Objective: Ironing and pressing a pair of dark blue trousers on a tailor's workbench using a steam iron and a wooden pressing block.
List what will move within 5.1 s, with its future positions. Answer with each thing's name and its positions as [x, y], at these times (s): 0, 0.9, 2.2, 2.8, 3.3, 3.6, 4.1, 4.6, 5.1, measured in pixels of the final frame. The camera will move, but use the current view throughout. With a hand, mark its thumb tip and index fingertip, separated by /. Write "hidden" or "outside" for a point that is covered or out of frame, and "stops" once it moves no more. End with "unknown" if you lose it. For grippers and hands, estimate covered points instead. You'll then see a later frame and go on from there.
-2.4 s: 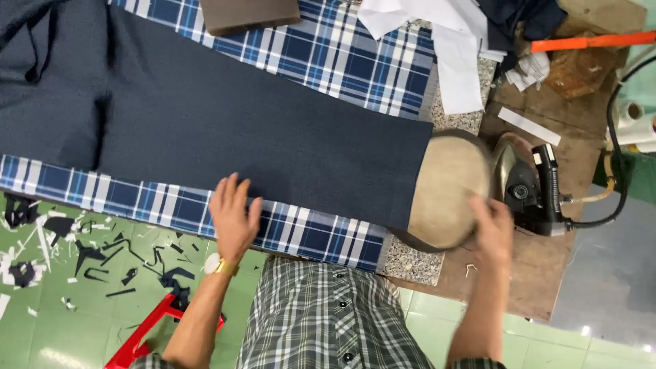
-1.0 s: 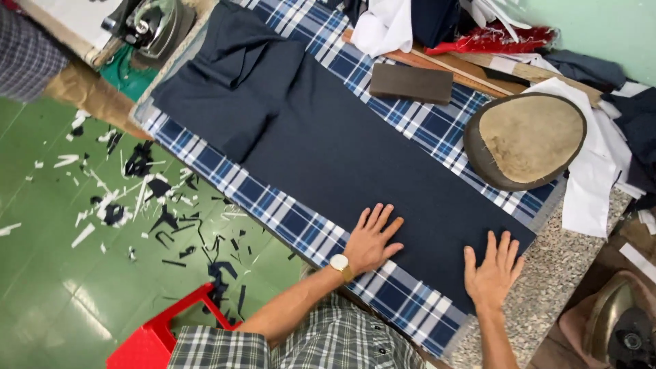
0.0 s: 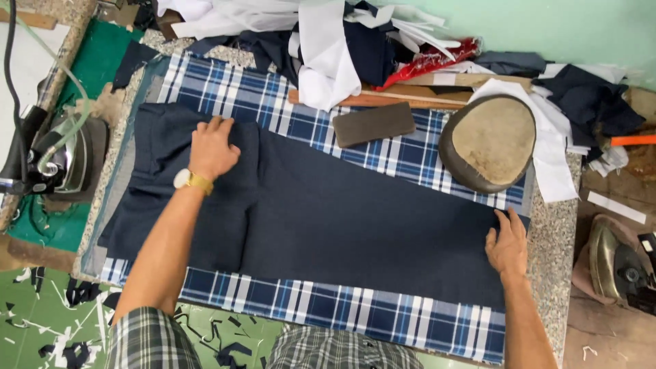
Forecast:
dark blue trousers: [302, 210] [299, 213] [297, 154] [299, 210] [305, 212] [305, 212] [305, 212] [280, 205] [279, 205]
left hand: [234, 147]/[232, 120] [228, 154]/[224, 135] [132, 196]/[118, 182] [153, 267]/[156, 264] [283, 226]/[276, 202] [298, 246]/[289, 214] [291, 216]/[283, 189] [277, 279]/[277, 253] [265, 273]/[266, 265]
right hand: [492, 229]/[498, 210] [506, 228]/[514, 220] [573, 277]/[570, 265] [492, 307]/[488, 297] [474, 261]/[494, 251] [462, 262]/[485, 250] [422, 238]/[442, 222] [488, 292]/[502, 290] [491, 289]/[492, 297]

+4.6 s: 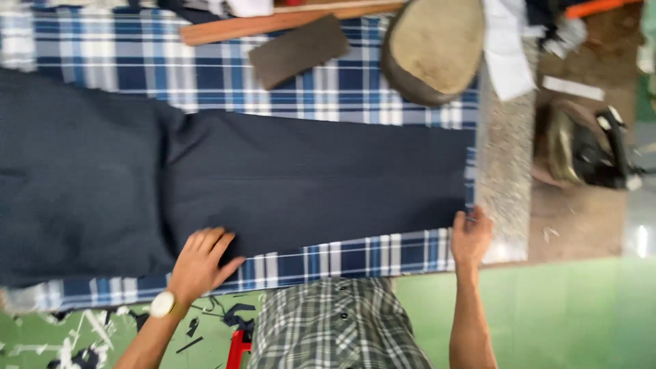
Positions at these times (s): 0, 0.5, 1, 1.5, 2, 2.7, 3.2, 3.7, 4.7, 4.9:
dark blue trousers: [220, 182] [221, 182] [243, 190] [245, 187] [236, 182] [240, 179] [241, 180] [230, 183] stops
left hand: [242, 260]/[234, 234] [227, 257]/[226, 249] [237, 268]/[229, 265] [155, 104]/[138, 84] [102, 101]/[109, 85] [139, 107]/[126, 86] [124, 104]/[106, 102] [173, 135]/[170, 127] [199, 125]/[180, 94] [220, 128]/[199, 93]
right hand: [459, 213]/[473, 208] [462, 211]/[464, 218] [470, 224]/[477, 230] [415, 153]/[436, 134] [401, 150]/[428, 131] [261, 162]/[256, 129] [207, 170]/[192, 129] [207, 169]/[192, 126] [252, 140]/[262, 107] [236, 141]/[242, 107]

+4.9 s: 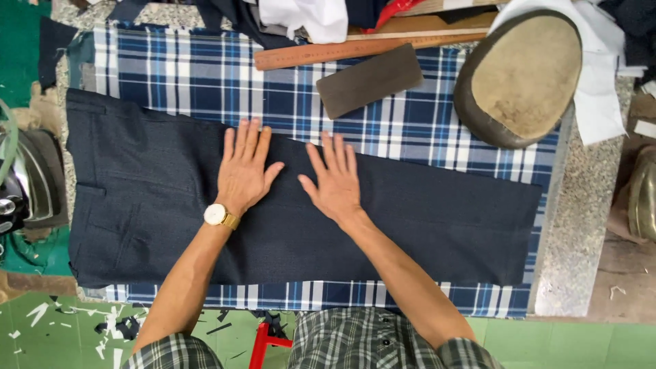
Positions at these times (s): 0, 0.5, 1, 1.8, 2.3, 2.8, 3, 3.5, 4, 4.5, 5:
steam iron with black handle: [645, 200] [645, 200] [645, 200] [645, 200] [645, 200] outside outside outside [483, 201] [366, 166] [533, 189]
left hand: [286, 163]/[269, 127] [301, 179]/[296, 141] [349, 191]/[341, 152] [389, 206]/[376, 165] [383, 205]/[369, 167] [342, 245]/[312, 226] [343, 246]/[313, 226] [343, 250]/[314, 230] [338, 247]/[308, 229] stops
right hand: [298, 176]/[308, 144] [422, 188]/[442, 164] [412, 195]/[433, 173] [489, 212]/[515, 190] [590, 162]/[610, 150] outside outside outside [474, 225]/[493, 213] [329, 206]/[350, 186] [507, 211]/[537, 216]

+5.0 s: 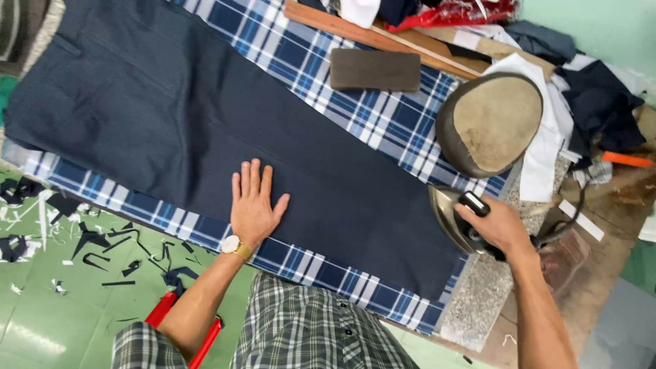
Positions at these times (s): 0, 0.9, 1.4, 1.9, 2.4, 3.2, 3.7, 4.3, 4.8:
steam iron with black handle: [472, 220] [263, 85] [292, 103] [281, 84] [381, 149] [419, 170] [365, 145] [461, 211] [469, 211]
dark wooden pressing block: [375, 71] [375, 71] [375, 71] [375, 71] [375, 71] [309, 110] [271, 83] [347, 135] [355, 144]
left hand: [289, 195]/[269, 167] [259, 192]/[241, 164] [259, 191]/[241, 164] [254, 187]/[239, 163] [351, 92]/[351, 39] [295, 125]/[320, 90] [265, 93]/[289, 66] [338, 150]/[367, 122] [349, 162]/[375, 132]
right hand: [450, 208]/[471, 223] [216, 71]/[250, 74] [256, 81]/[287, 97] [237, 63]/[269, 68] [345, 134]/[365, 148] [385, 156]/[396, 156] [331, 137]/[354, 146] [430, 200]/[439, 204] [436, 201]/[447, 200]

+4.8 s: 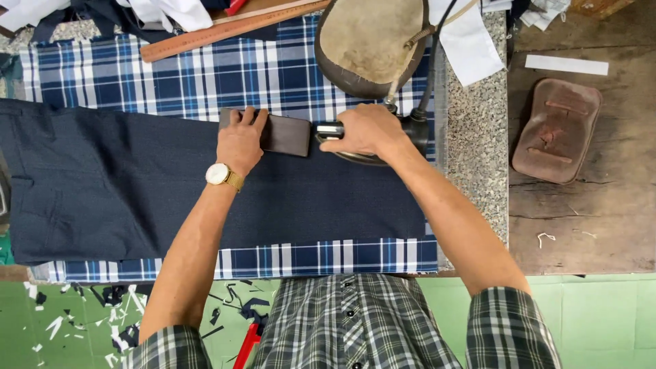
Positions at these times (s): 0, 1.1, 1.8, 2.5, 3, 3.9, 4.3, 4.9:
steam iron with black handle: [369, 137] [433, 138] [354, 138] [340, 139] [421, 150] [475, 176] [514, 225] [474, 231]
dark wooden pressing block: [265, 132] [273, 132] [253, 132] [214, 132] [282, 140] [380, 149] [389, 174] [389, 174]
left hand: [258, 152]/[263, 114] [263, 152]/[266, 113] [244, 148]/[251, 113] [213, 153]/[212, 113] [267, 156]/[272, 120] [359, 160]/[367, 123] [393, 205]/[394, 179] [353, 223]/[348, 196]
right hand: [320, 147]/[348, 138] [390, 135]/[414, 139] [310, 148]/[333, 147] [295, 146]/[319, 139] [382, 149]/[404, 152] [441, 164]/[465, 169] [486, 204]/[512, 221] [445, 222]/[474, 227]

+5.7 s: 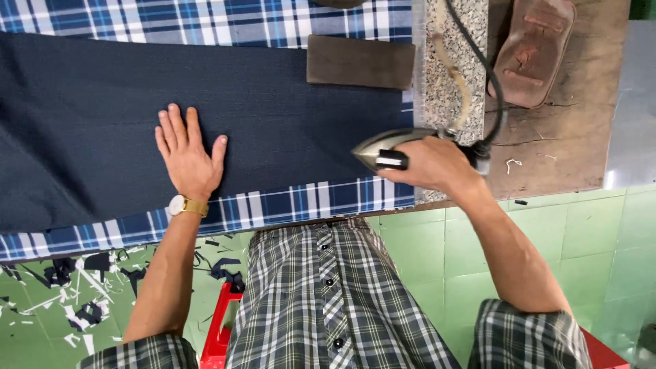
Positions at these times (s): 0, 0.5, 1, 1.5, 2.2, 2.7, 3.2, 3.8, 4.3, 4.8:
steam iron with black handle: [415, 156] [355, 128] [350, 168] [444, 166] [285, 169] [380, 153] [455, 188] [210, 141] [151, 143] [169, 199]
left hand: [228, 136]/[193, 109] [234, 131]/[204, 105] [195, 135]/[168, 109] [196, 144]/[162, 118] [214, 135]/[192, 105] [187, 141]/[162, 113] [186, 149]/[157, 119] [161, 163]/[141, 137] [133, 195]/[119, 175] [77, 196]/[69, 181]
right hand: [378, 175]/[399, 173] [311, 148]/[334, 133] [316, 196]/[338, 185] [423, 170]/[443, 164] [240, 201]/[268, 186] [342, 178]/[368, 170] [431, 186]/[454, 185] [144, 143]/[187, 127] [94, 173]/[140, 151] [111, 247]/[153, 221]

